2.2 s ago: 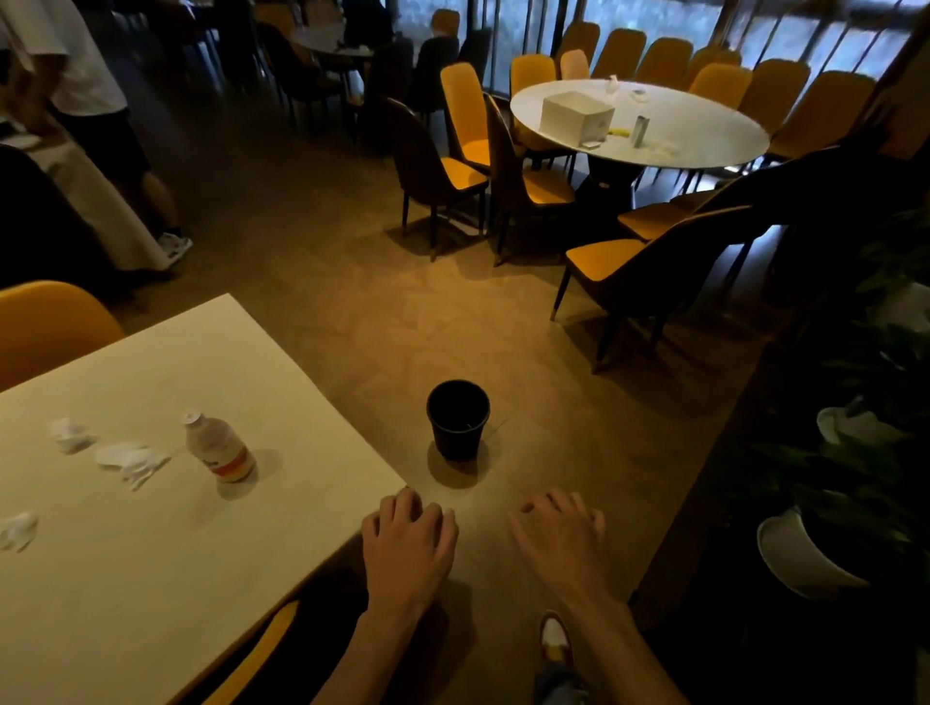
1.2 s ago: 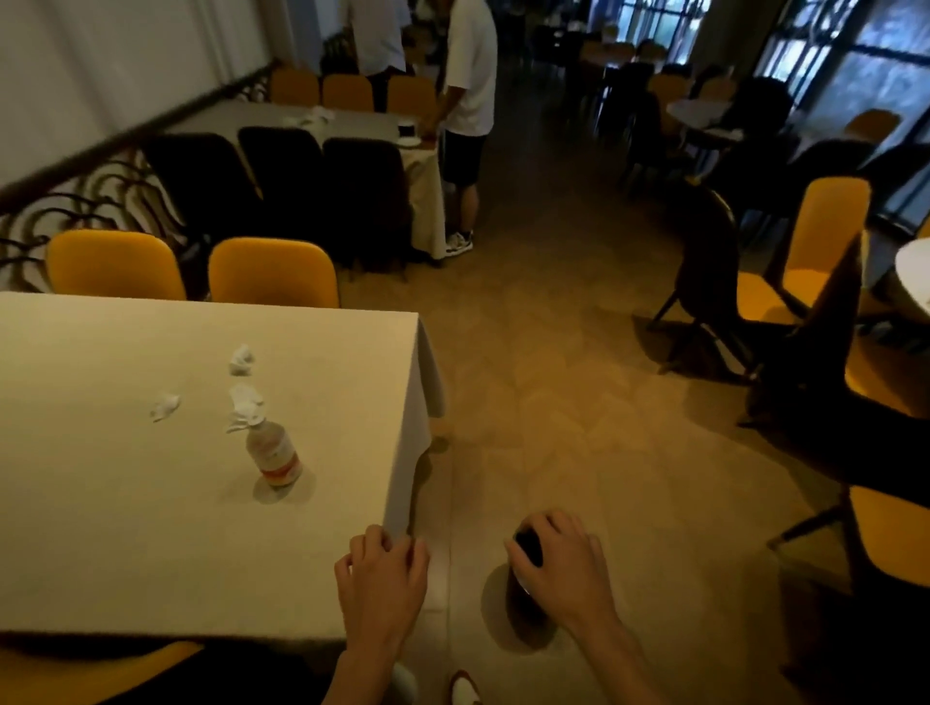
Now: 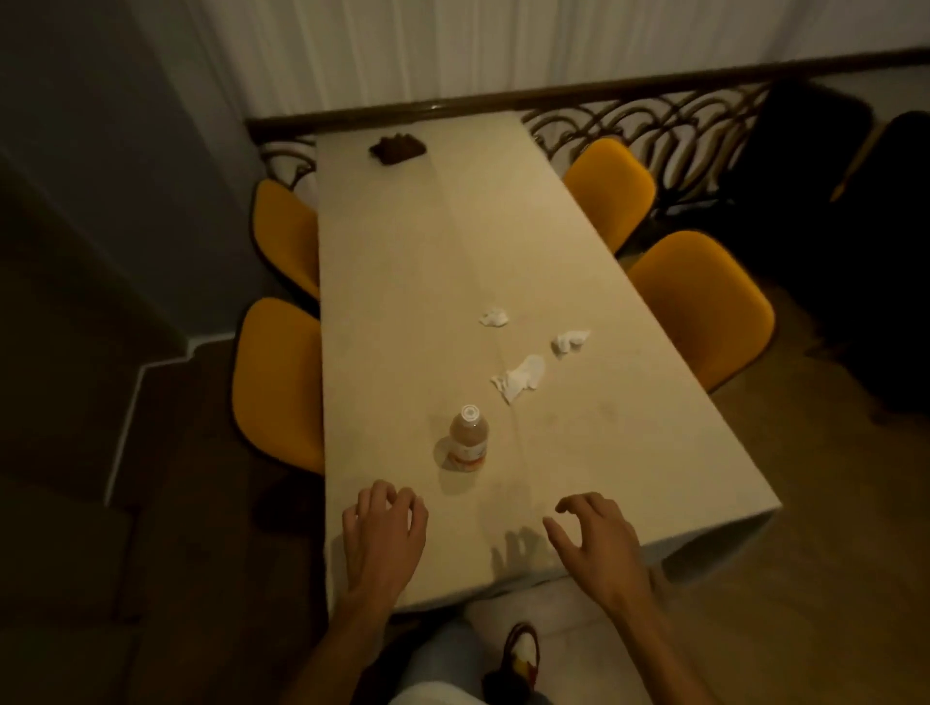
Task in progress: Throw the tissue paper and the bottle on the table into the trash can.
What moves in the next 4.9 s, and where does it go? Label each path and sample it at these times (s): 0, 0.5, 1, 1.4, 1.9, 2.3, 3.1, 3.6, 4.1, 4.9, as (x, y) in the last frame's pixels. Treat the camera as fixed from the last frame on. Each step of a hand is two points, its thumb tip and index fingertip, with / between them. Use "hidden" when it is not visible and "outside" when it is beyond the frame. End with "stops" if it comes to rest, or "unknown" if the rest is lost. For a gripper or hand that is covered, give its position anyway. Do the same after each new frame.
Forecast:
large crumpled white tissue: (519, 378) (519, 378) (519, 378) (519, 378) (507, 372) (563, 334) (528, 341) (489, 318) (490, 318) (489, 335)
twisted white tissue: (571, 342) (571, 342) (571, 342) (571, 342) (571, 342) (557, 340) (528, 338) hidden hidden hidden
left hand: (412, 503)/(411, 514) (408, 443)/(406, 449) (433, 390)/(433, 392) (438, 392)/(436, 372) (437, 392)/(435, 373) (437, 389)/(435, 371) (437, 394)/(435, 374) (438, 396)/(436, 373) (439, 394)/(435, 370) (429, 346)/(437, 338)
right hand: (546, 521)/(554, 513) (519, 442)/(526, 444) (515, 398)/(519, 397) (507, 383)/(518, 369) (505, 373)/(516, 377) (569, 324)/(570, 318) (526, 342)/(530, 332) (492, 312)/(490, 296) (489, 325)/(481, 313) (487, 336)/(482, 333)

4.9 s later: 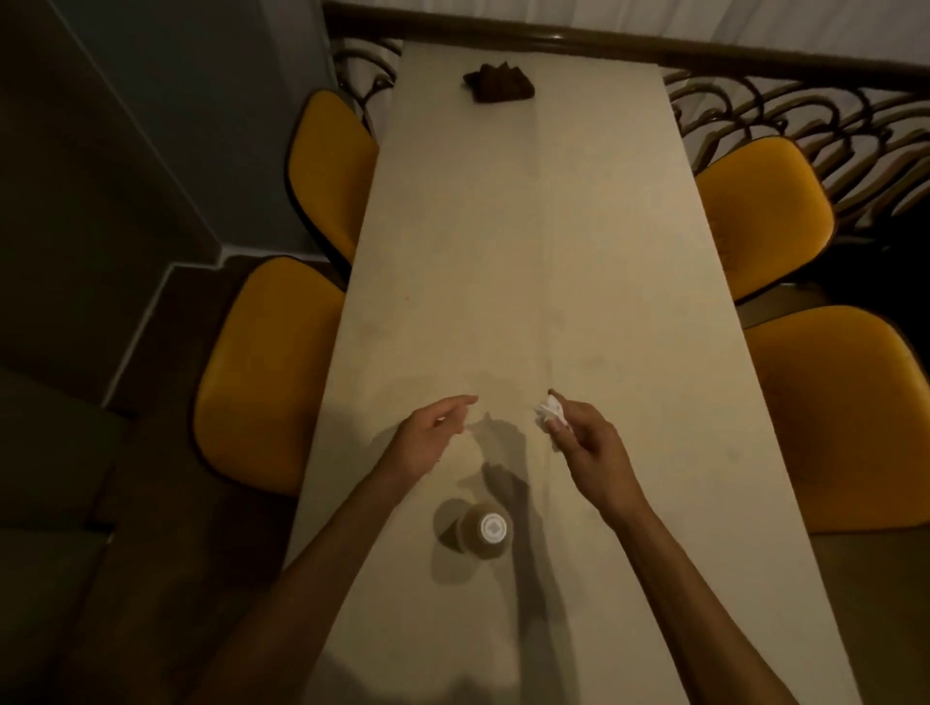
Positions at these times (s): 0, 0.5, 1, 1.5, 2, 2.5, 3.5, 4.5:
plastic bottle with white cap: (484, 531) (484, 531) (484, 531) (484, 531) (490, 522) (556, 460) outside outside
large crumpled white tissue: (551, 413) (501, 456) (426, 498) (335, 585) (341, 593) (401, 527) (686, 593) outside
left hand: (465, 409)/(479, 398) (477, 439)/(497, 413) (420, 484)/(428, 460) (330, 571)/(336, 558) (342, 578)/(331, 546) (411, 518)/(406, 495) (705, 608)/(721, 567) outside
right hand: (549, 419)/(542, 406) (472, 472)/(503, 442) (468, 541)/(495, 464) (480, 594)/(517, 509) (463, 568)/(487, 511) (536, 520)/(569, 443) outside outside

